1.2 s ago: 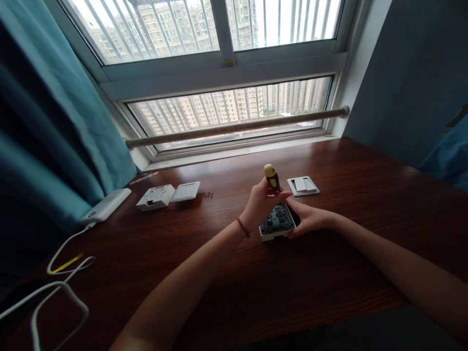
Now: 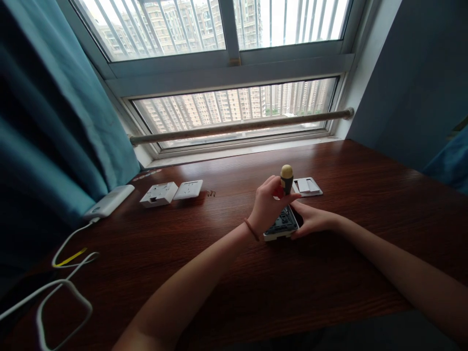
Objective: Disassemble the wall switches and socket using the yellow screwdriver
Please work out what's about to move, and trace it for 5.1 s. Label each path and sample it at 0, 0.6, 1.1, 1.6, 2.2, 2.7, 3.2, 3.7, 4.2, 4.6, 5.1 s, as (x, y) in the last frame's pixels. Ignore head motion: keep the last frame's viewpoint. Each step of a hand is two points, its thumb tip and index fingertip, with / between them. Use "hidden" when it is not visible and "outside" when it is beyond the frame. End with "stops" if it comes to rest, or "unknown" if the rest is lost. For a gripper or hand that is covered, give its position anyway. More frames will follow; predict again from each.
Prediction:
yellow and black screwdriver: (287, 181) (283, 179) (271, 178) (272, 180) (274, 181) (278, 179) (277, 180) (283, 186) (276, 177) stops
left hand: (298, 196)/(288, 193) (294, 195)/(288, 186) (291, 187)/(280, 185) (291, 190)/(280, 187) (292, 190)/(281, 187) (289, 195)/(288, 180) (295, 191)/(288, 180) (294, 200)/(290, 192) (288, 194)/(286, 183) (290, 192)/(284, 176) (291, 191)/(282, 179)

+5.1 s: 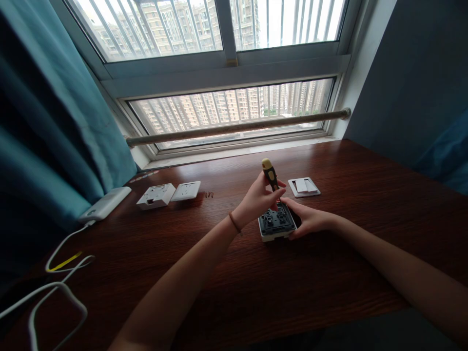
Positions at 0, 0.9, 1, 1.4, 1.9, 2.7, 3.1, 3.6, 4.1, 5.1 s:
yellow and black screwdriver: (271, 177) (277, 178) (272, 181) (275, 180) (270, 185) (267, 177) (248, 207) (253, 217) stops
left hand: (288, 191)/(279, 180) (286, 194)/(282, 180) (287, 196)/(280, 181) (289, 198)/(286, 181) (293, 199)/(289, 185) (286, 185)/(276, 184) (258, 211)/(254, 212) (265, 224)/(261, 226) (268, 225)/(263, 228) (269, 225)/(263, 227)
right hand: (293, 240)/(275, 200) (293, 240)/(275, 201) (292, 240)/(275, 201) (293, 240)/(275, 201) (292, 239)/(275, 204) (294, 241)/(275, 199) (290, 213)/(287, 210) (286, 211)/(287, 214) (287, 210)/(285, 216) (292, 212)/(287, 216)

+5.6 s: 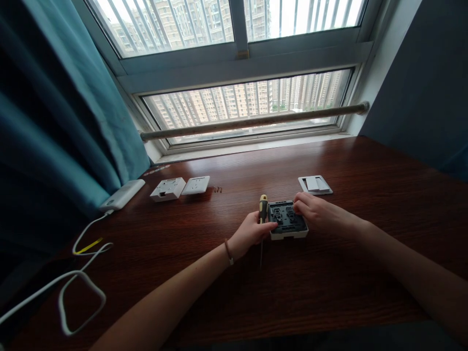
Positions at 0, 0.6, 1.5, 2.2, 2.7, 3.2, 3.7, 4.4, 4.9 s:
yellow and black screwdriver: (263, 214) (248, 177) (274, 179) (290, 173) (283, 180) (282, 178) (277, 182) (279, 180) (283, 181)
left hand: (279, 223)/(272, 223) (261, 187)/(259, 187) (290, 197)/(283, 189) (307, 193)/(302, 181) (300, 197)/(295, 185) (299, 196)/(297, 185) (303, 196)/(296, 185) (299, 194)/(293, 183) (299, 197)/(288, 192)
right hand: (300, 211)/(297, 215) (303, 215)/(294, 189) (307, 238)/(289, 197) stops

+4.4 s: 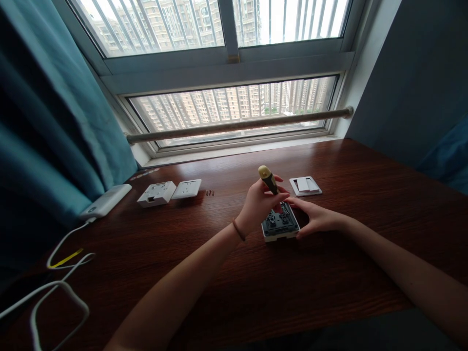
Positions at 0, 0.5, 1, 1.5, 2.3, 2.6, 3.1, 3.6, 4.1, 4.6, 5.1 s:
yellow and black screwdriver: (270, 182) (274, 184) (277, 183) (273, 184) (243, 200) (247, 212) (247, 217) (252, 218) stops
left hand: (290, 196)/(284, 185) (289, 199)/(280, 194) (292, 200)/(292, 194) (294, 197)/(287, 190) (258, 200)/(252, 207) (261, 214)/(262, 218) (263, 221)/(261, 226) (268, 223)/(264, 228) stops
right hand: (299, 238)/(282, 200) (300, 238)/(282, 200) (300, 238)/(282, 199) (300, 238)/(282, 200) (290, 213)/(287, 208) (287, 213)/(287, 215) (292, 211)/(289, 213) (292, 212)/(290, 210) (294, 218)/(288, 206) (290, 211)/(288, 200) (290, 205)/(293, 194)

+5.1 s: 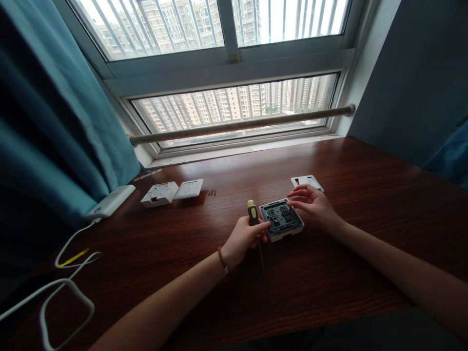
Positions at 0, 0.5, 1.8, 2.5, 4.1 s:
yellow and black screwdriver: (254, 218) (258, 219) (213, 185) (255, 214) (296, 193)
small metal screw: (289, 203) (281, 216) hidden hidden hidden
left hand: (272, 222)/(267, 228) (277, 224)/(274, 225) (221, 193)/(215, 196) (271, 217)/(263, 228) (280, 232)/(273, 204)
right hand: (292, 204)/(295, 193) (287, 217)/(288, 205) (297, 207)/(296, 206) (289, 240)/(279, 200) (299, 200)/(297, 191)

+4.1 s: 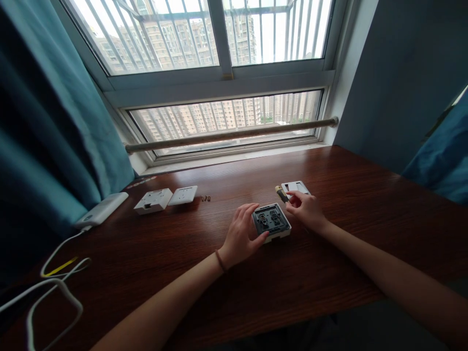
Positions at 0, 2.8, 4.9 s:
yellow and black screwdriver: (284, 197) hidden (291, 206)
dark grey switch mechanism: (271, 220) (277, 195) (264, 228)
white switch back box: (274, 235) hidden (231, 193)
right hand: (287, 203)/(285, 195) (285, 212)/(282, 184) unknown

